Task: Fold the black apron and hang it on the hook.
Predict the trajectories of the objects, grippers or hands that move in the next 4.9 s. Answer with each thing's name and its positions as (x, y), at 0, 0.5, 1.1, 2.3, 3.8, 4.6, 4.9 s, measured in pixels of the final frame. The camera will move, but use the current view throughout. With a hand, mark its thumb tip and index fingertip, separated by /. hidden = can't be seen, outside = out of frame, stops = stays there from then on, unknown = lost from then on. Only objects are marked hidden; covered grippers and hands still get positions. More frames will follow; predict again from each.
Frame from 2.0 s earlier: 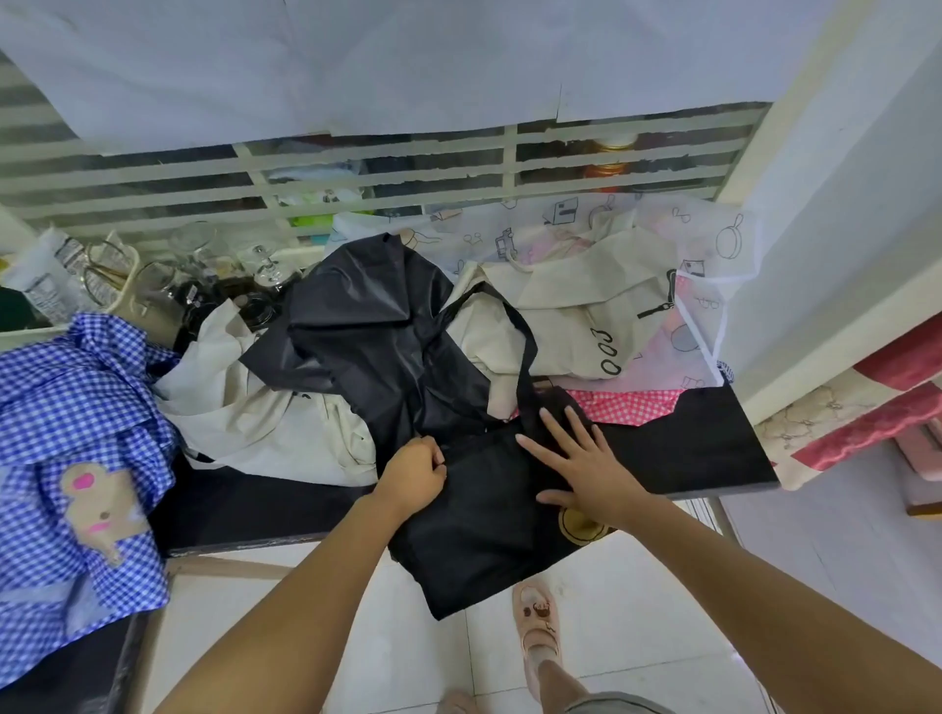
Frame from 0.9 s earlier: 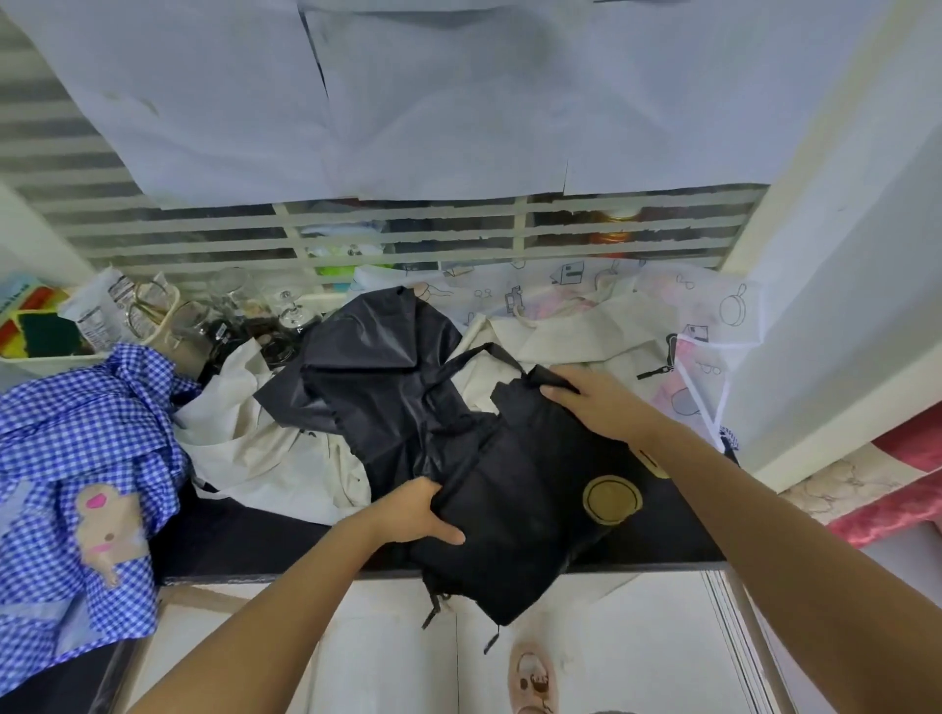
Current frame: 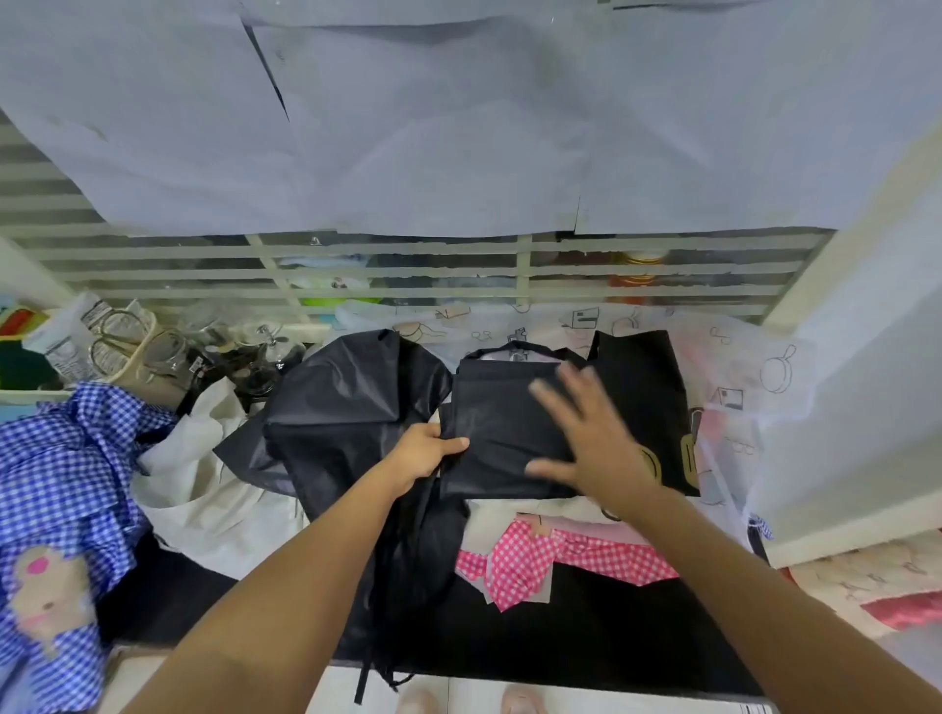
black apron with gold print: (559, 420) (556, 426) (547, 417) (551, 419) (567, 432) (492, 416) (492, 423)
left hand: (468, 442)/(470, 440) (387, 457)/(366, 459) (458, 431)/(439, 445) (487, 430)/(470, 366) (563, 428)/(550, 423) (478, 369)/(486, 398) (476, 400)/(446, 412)
right hand: (526, 462)/(535, 380) (464, 503)/(481, 423) (453, 393)/(433, 394) (544, 401)/(546, 387) (639, 449)/(660, 463) (421, 489)/(451, 425) (430, 508)/(449, 444)

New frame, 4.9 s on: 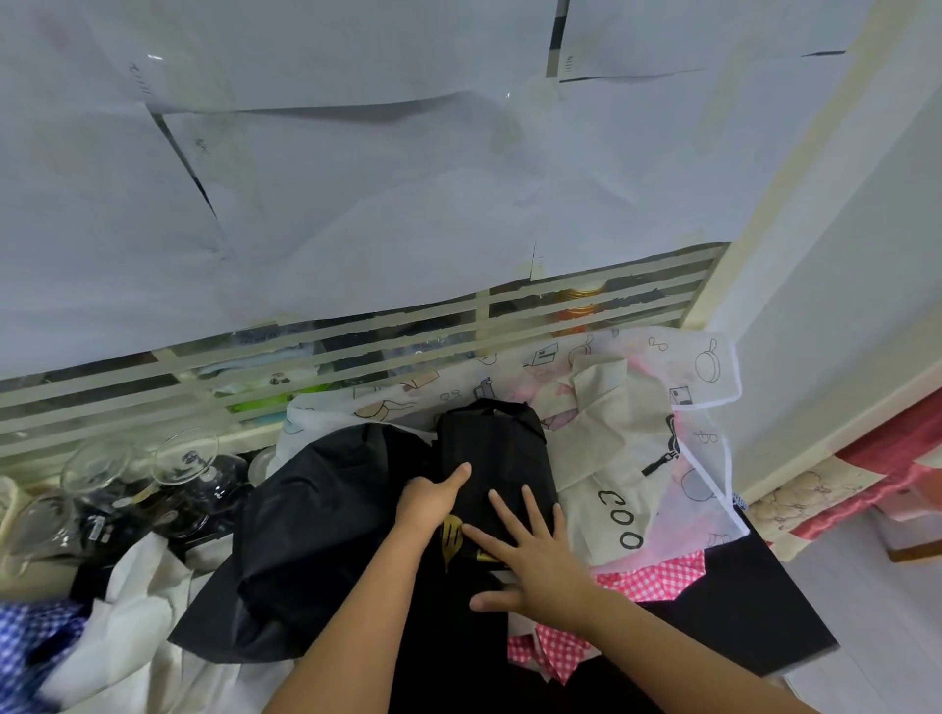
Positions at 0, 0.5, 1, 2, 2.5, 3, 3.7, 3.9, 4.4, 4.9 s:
black apron with gold print: (496, 486) (498, 497) (505, 486) (520, 475) (520, 479) (520, 476) (508, 476) (510, 477) (510, 478) (513, 471)
left hand: (469, 466)/(433, 485) (451, 481)/(462, 487) (493, 486)/(493, 466) (528, 513)/(536, 464) (554, 545)/(528, 470) (540, 532)/(522, 460) (529, 525)/(529, 477) (536, 526)/(527, 469) (550, 553)/(525, 475) (516, 503)/(519, 486)
right hand: (471, 605)/(462, 524) (522, 471)/(527, 490) (524, 447)/(509, 431) (599, 529)/(598, 505) (569, 550)/(568, 546) (578, 499)/(585, 506) (536, 490)/(530, 482) (567, 534)/(562, 521) (541, 479)/(534, 470) (576, 507)/(542, 487)

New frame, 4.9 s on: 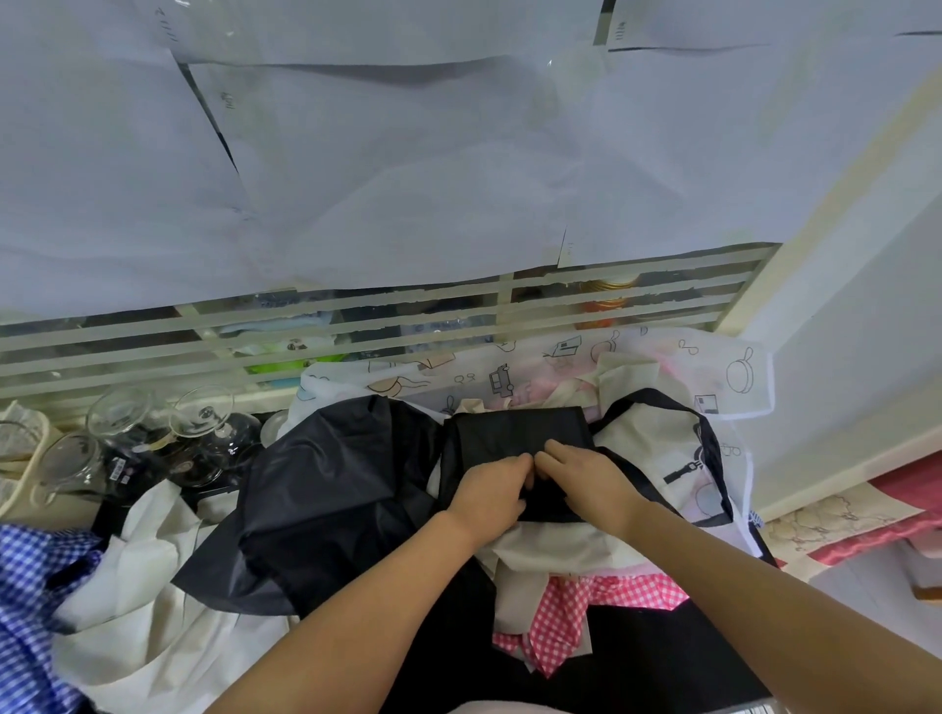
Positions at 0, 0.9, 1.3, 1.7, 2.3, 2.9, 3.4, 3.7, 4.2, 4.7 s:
black apron with gold print: (520, 461) (536, 472) (537, 473) (545, 472) (506, 397) (545, 372) (558, 371) (552, 381) (557, 432) (570, 415)
left hand: (520, 493)/(524, 476) (498, 471)/(495, 475) (493, 464)/(499, 437) (534, 465)/(515, 451) (505, 381)/(509, 399) (543, 365)/(562, 388) (533, 371)/(569, 378) (532, 392)/(550, 385) (569, 418)/(592, 423) (516, 376)/(573, 383)
right hand: (580, 504)/(547, 481) (571, 462)/(571, 470) (561, 461)/(583, 444) (552, 461)/(580, 446) (558, 429)/(511, 365) (508, 467)/(505, 434) (547, 383)/(557, 404) (546, 409)/(563, 371) (557, 495)/(540, 457) (584, 403)/(590, 404)

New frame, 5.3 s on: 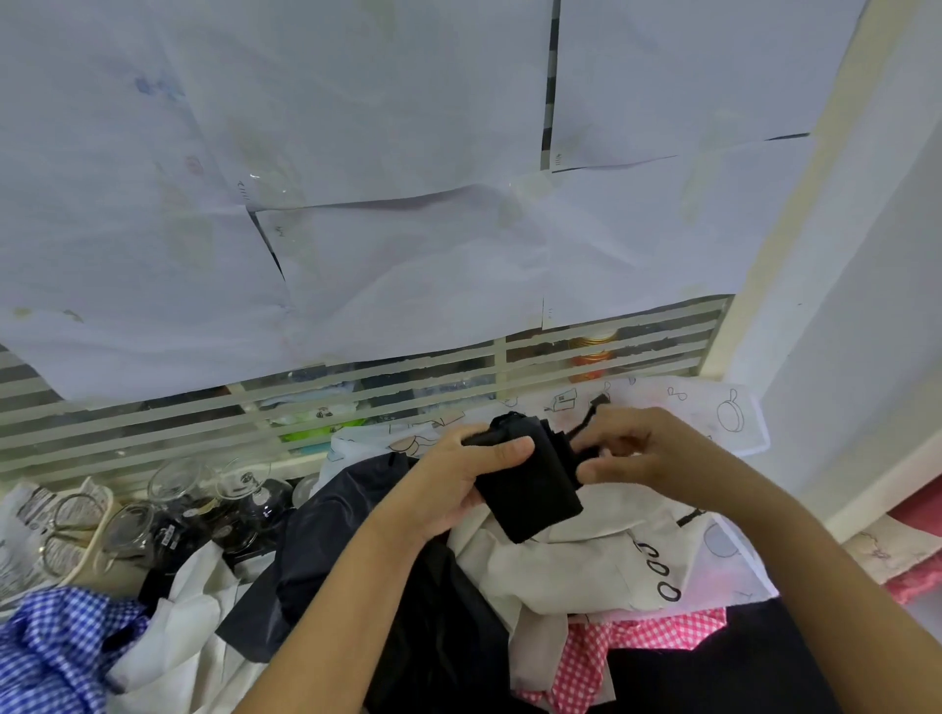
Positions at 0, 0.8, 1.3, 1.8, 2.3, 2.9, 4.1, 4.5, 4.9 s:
black apron with gold print: (527, 477) (507, 469) (454, 392) (471, 389) (566, 423) (530, 408) outside outside outside
left hand: (533, 446)/(536, 439) (510, 446)/(514, 454) (452, 391)/(452, 382) (471, 386)/(478, 383) (555, 429)/(555, 393) (535, 411)/(538, 394) outside outside outside
right hand: (570, 474)/(561, 460) (520, 480)/(518, 476) (551, 506)/(581, 512) (630, 422)/(590, 381) (559, 409)/(528, 421) (589, 267)/(547, 278) outside unknown

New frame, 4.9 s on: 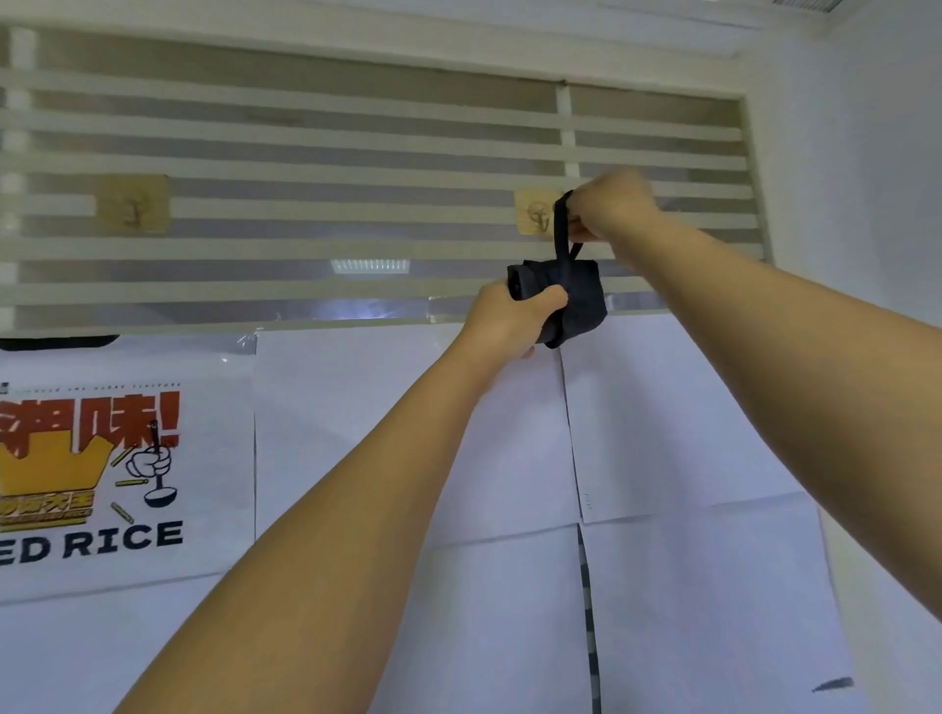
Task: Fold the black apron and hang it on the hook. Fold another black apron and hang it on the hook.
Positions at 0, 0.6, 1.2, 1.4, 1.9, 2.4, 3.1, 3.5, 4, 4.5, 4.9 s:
black apron with gold print: (559, 300) (557, 303) (560, 344) (572, 346) (526, 348) (527, 359) stops
left hand: (560, 293)/(554, 296) (554, 296)/(547, 304) (555, 343)/(572, 359) (558, 338)/(580, 375) (533, 333)/(478, 351) (532, 368)/(476, 373) outside unknown
right hand: (570, 215)/(559, 216) (534, 217)/(543, 227) (567, 300)/(556, 307) (588, 314)/(584, 319) (573, 359)/(574, 344) (596, 363)/(614, 326) outside outside outside unknown

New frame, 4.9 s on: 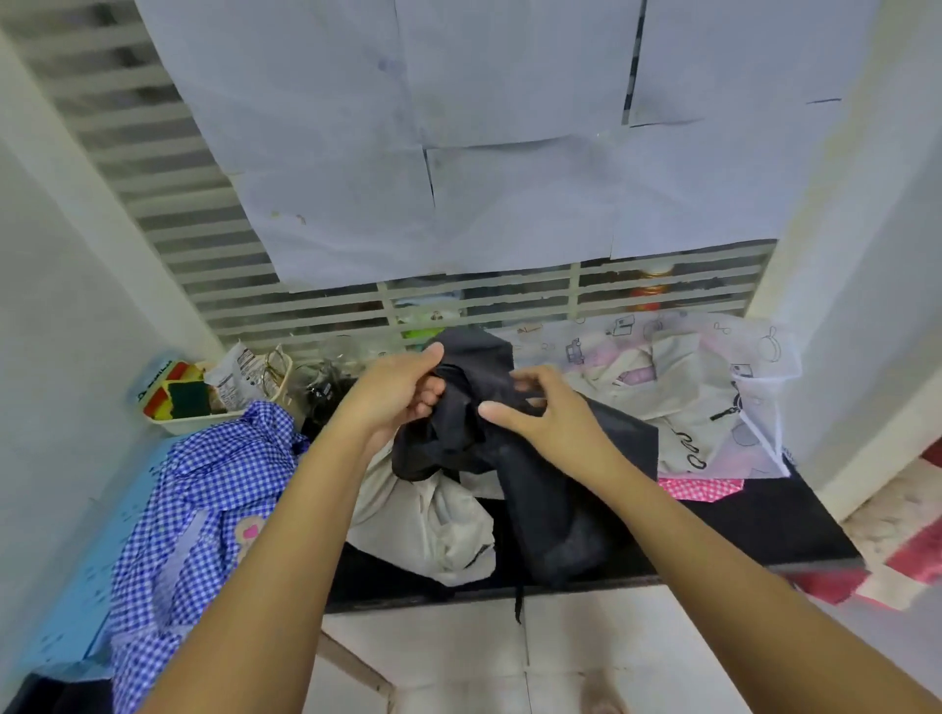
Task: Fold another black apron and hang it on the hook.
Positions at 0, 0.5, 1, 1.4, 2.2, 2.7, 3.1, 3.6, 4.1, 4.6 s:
black apron with gold COOKING print: (523, 449) (620, 500) (735, 479) (671, 382) (691, 341) (619, 73) (606, 276) (570, 474) (577, 542) (583, 472)
left hand: (445, 347)/(441, 371) (558, 401)/(532, 379) (561, 341)/(595, 349) (556, 328)/(544, 327) (564, 242)/(549, 279) (412, 45)/(430, 16) (411, 395)/(440, 356) (434, 539)/(462, 517) (496, 600)/(471, 570) (498, 465)/(479, 456)
right hand: (483, 404)/(503, 377) (628, 365)/(618, 384) (846, 320)/(825, 306) (827, 288)/(834, 316) (840, 310)/(776, 323) outside (769, 355)/(740, 330) (741, 572)/(705, 531) (689, 609)/(708, 576) (635, 424)/(654, 400)

